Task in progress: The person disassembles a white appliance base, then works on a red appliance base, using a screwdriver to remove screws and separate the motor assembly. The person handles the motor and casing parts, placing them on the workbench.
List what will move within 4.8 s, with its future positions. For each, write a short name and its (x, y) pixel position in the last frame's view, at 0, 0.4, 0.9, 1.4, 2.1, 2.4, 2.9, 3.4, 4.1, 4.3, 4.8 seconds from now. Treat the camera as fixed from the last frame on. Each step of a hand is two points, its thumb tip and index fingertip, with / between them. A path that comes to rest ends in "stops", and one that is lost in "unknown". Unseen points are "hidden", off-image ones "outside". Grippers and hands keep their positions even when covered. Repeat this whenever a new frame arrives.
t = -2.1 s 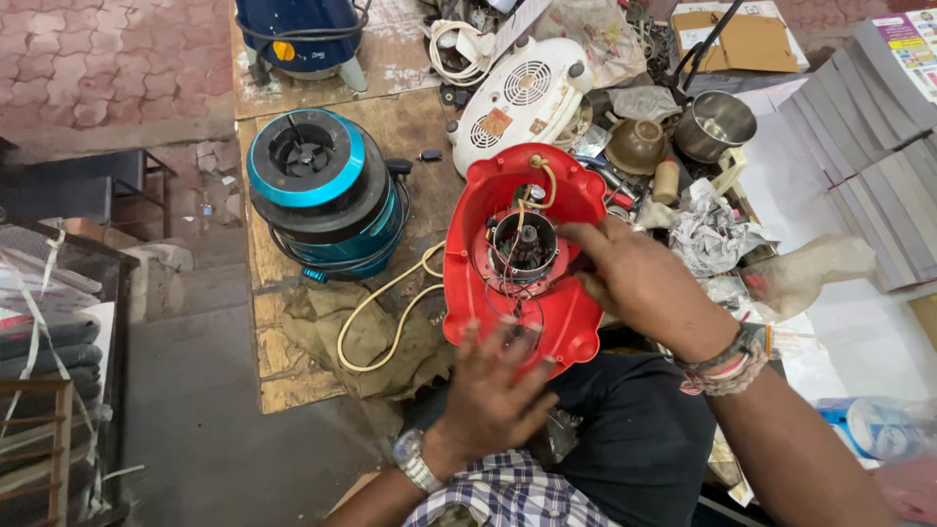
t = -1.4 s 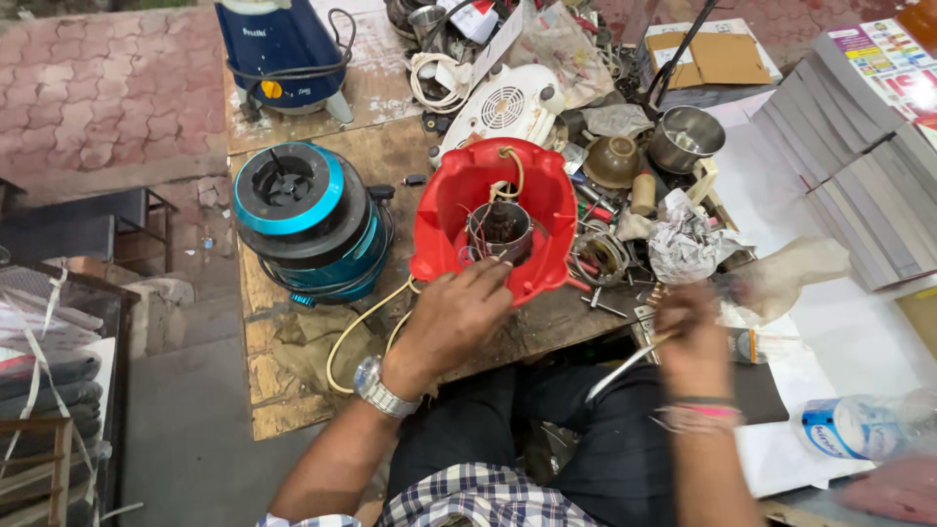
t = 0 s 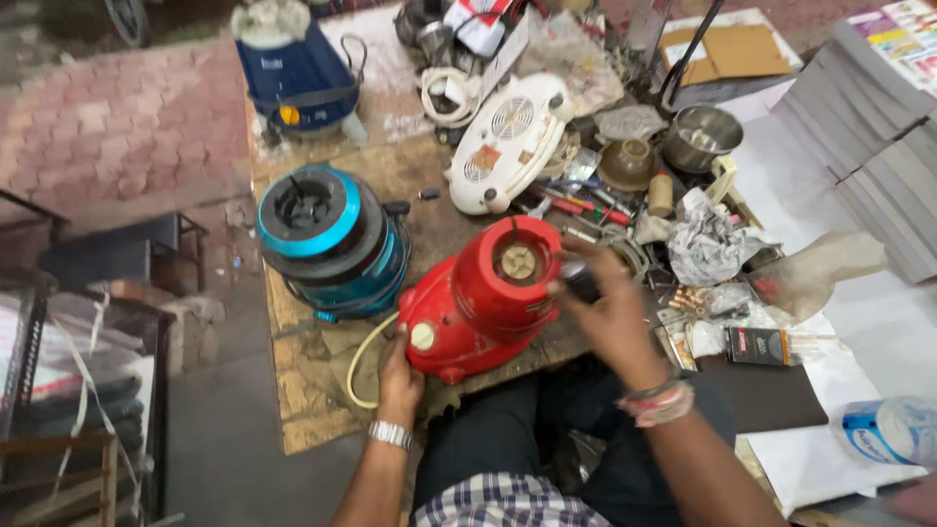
black-handled screwdriver: (577, 275) (615, 293) (589, 310) (546, 290) (559, 302) (556, 301) (573, 320) (546, 287) (579, 330) (571, 333) (565, 313)
small cream round coupler: (517, 262) (494, 271) (494, 271) (498, 276) (500, 274) (499, 277) (495, 278) (492, 267) (494, 269) (492, 277) (488, 253)
left hand: (401, 327)/(413, 317) (425, 319)/(410, 303) (525, 315)/(483, 261) (519, 320)/(501, 250) (522, 315)/(501, 248) (520, 317)/(502, 250) (516, 317)/(500, 246) (513, 316)/(487, 246) (514, 313)/(485, 248) (512, 316)/(486, 242) (512, 306)/(482, 233)
right hand: (547, 285)/(558, 247) (611, 312)/(620, 270) (594, 328)/(614, 292) (567, 302)/(565, 279) (593, 331)/(566, 294) (601, 332)/(569, 296) (592, 348)/(575, 313) (573, 307)/(556, 284) (595, 359)/(579, 323) (595, 364)/(580, 330) (580, 357)/(570, 326)

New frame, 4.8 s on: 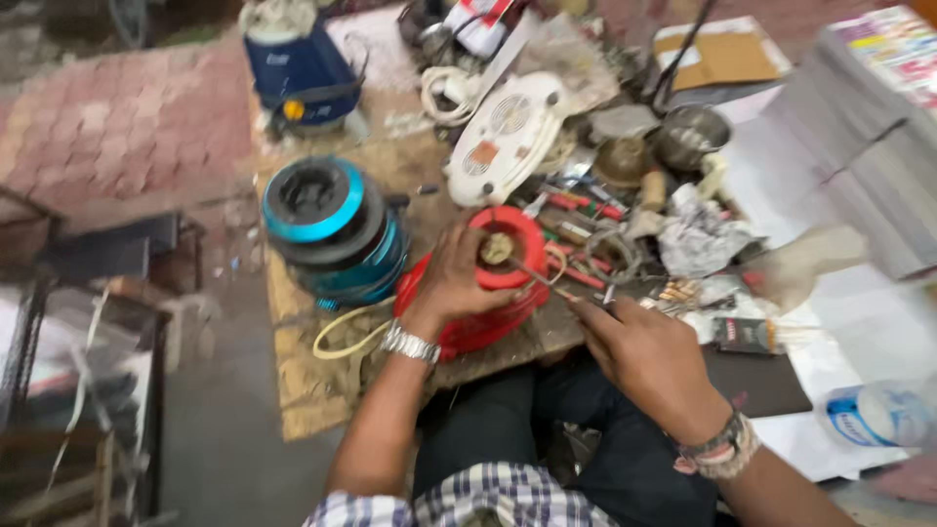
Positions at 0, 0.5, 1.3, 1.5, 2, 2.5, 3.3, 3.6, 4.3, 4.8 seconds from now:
black-handled screwdriver: (571, 299) (562, 289) (577, 306) (570, 301) (559, 293) (553, 289) (561, 311) (558, 318) (539, 267) (563, 307)
right hand: (585, 341)/(575, 311) (580, 312)/(565, 286) (594, 349)/(585, 317) (587, 345)/(579, 311) (591, 328)/(562, 285) (579, 313)/(551, 282) (593, 350)/(556, 300) (576, 366)/(564, 327) (572, 276)/(580, 283) (580, 344)/(562, 307)

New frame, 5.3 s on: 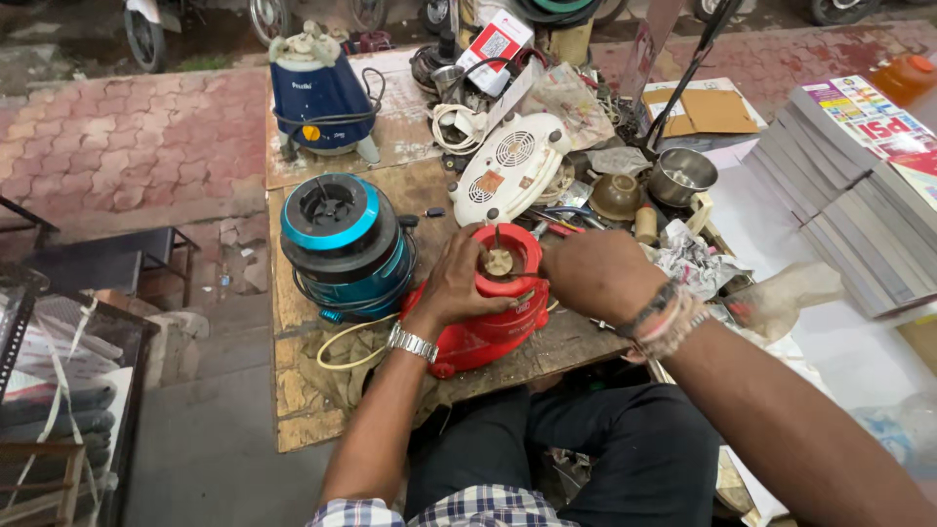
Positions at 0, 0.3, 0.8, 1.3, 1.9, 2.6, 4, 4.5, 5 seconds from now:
black-handled screwdriver: (539, 275) (570, 321) (552, 279) (568, 311) (568, 316) (570, 314) (567, 335) (610, 347) (595, 359)
small cream round coupler: (498, 262) (502, 275) (502, 265) (504, 263) (504, 263) (507, 266) (494, 270) (493, 273) (377, 325)
left hand: (514, 305)/(492, 243) (521, 312)/(503, 247) (513, 309)/(492, 251) (519, 310)/(501, 243) (517, 310)/(500, 246) (517, 309)/(504, 241) (509, 312)/(497, 247) (499, 271)/(488, 262) (373, 326)/(368, 326)
right hand: (560, 272)/(568, 273) (585, 345)/(566, 309) (569, 285)/(582, 283) (598, 345)/(567, 305) (587, 348)/(563, 314) (590, 338)/(568, 300) (571, 372)/(566, 330) (602, 362)/(611, 331) (592, 376)/(597, 349)

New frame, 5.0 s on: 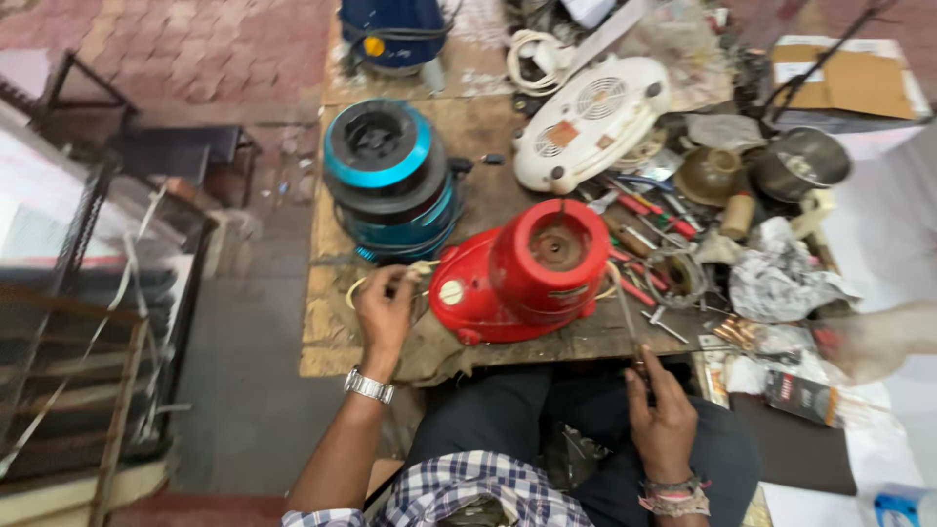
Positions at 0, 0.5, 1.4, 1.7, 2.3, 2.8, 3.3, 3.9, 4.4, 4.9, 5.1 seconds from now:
red mixer base with motor and cord: (521, 275) (521, 275) (523, 283) (549, 302) (576, 244) (613, 208) (598, 264) (575, 289) stops
black-handled screwdriver: (638, 356) (627, 365) (636, 256) (704, 332) (681, 367) (650, 368) (689, 373) (812, 298) (605, 237) (598, 235) (590, 239)
small cream round coupler: (411, 274) (330, 293) (352, 285) stops
left hand: (409, 272)/(404, 270) (331, 304)/(324, 295) (454, 292)/(436, 285) (465, 285)/(462, 279) (582, 232)/(574, 213) (619, 222)/(607, 207) (541, 344)/(541, 332) (479, 261)/(476, 237) stops
right hand: (631, 373)/(644, 346) (620, 377)/(633, 350) (588, 267)/(614, 253) (649, 349)/(672, 340) (635, 376)/(649, 373) (625, 377)/(637, 362) (666, 389)/(686, 370) (809, 317)/(915, 306) (584, 254)/(609, 204) (577, 251)/(602, 202) (572, 250)/(593, 202)

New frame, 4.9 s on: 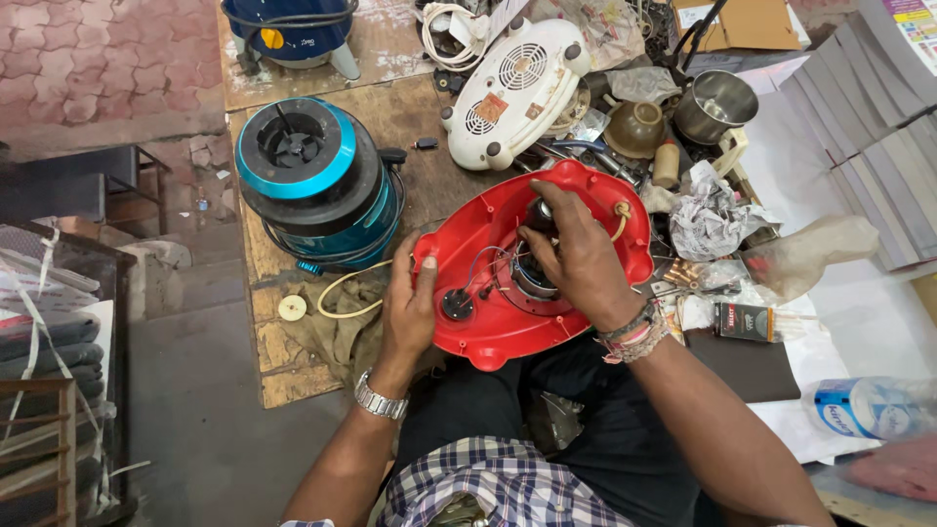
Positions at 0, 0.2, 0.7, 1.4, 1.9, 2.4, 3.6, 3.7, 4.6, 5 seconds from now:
red mixer base with motor and cord: (524, 266) (523, 267) (535, 267) (533, 273) (529, 276) (536, 278) (532, 269) (534, 266) (533, 291) (532, 291)
black-handled screwdriver: (539, 215) (532, 221) (539, 201) (535, 198) (541, 200) (532, 202) (550, 208) (554, 192) (635, 238) (629, 235)
left hand: (429, 259)/(417, 232) (428, 262)/(415, 234) (430, 262)/(427, 231) (440, 266)/(434, 239) (435, 264)/(431, 237) (442, 263)/(434, 235) (430, 252)/(445, 247) (427, 252)/(442, 244) (420, 281)/(429, 264) (423, 278)/(433, 264)
right hand: (521, 234)/(537, 181) (515, 235)/(528, 182) (501, 187)/(510, 207) (528, 245)/(530, 225) (515, 233)/(526, 196) (516, 219)/(534, 201) (537, 227)/(529, 190) (539, 225)/(546, 175) (633, 254)/(643, 217) (625, 249)/(635, 212)

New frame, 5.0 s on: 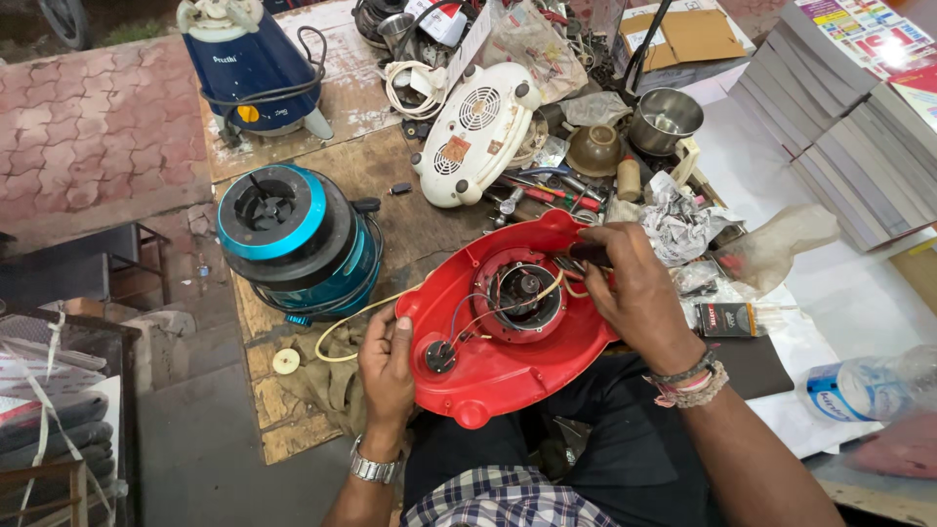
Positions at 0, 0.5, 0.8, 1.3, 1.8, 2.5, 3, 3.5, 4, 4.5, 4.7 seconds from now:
red mixer base with motor and cord: (507, 318) (500, 303) (495, 296) (496, 304) (497, 303) (490, 299) (492, 301) (495, 291) (494, 294) (498, 280) (497, 287)
black-handled screwdriver: (587, 253) (549, 213) (530, 164) (541, 214) (540, 221) (523, 191) (532, 199) (533, 188) (537, 196) (551, 202) (596, 197)
left hand: (403, 318)/(412, 303) (394, 298)/(402, 286) (393, 289)/(401, 280) (392, 289)/(400, 279) (399, 284)/(388, 272) (544, 224)/(543, 209) (552, 226)/(541, 206) (553, 220)/(547, 207) (552, 221)/(543, 210) (511, 340)/(507, 302) (517, 386)/(508, 341)
right hand: (587, 267)/(588, 232) (540, 182)/(533, 172) (518, 151)/(511, 155) (525, 164)/(523, 184) (529, 218)/(532, 186) (524, 208)/(525, 174) (538, 211)/(538, 195) (532, 197)/(538, 171) (540, 209)/(545, 190) (550, 207)/(543, 164) (586, 211)/(600, 158)

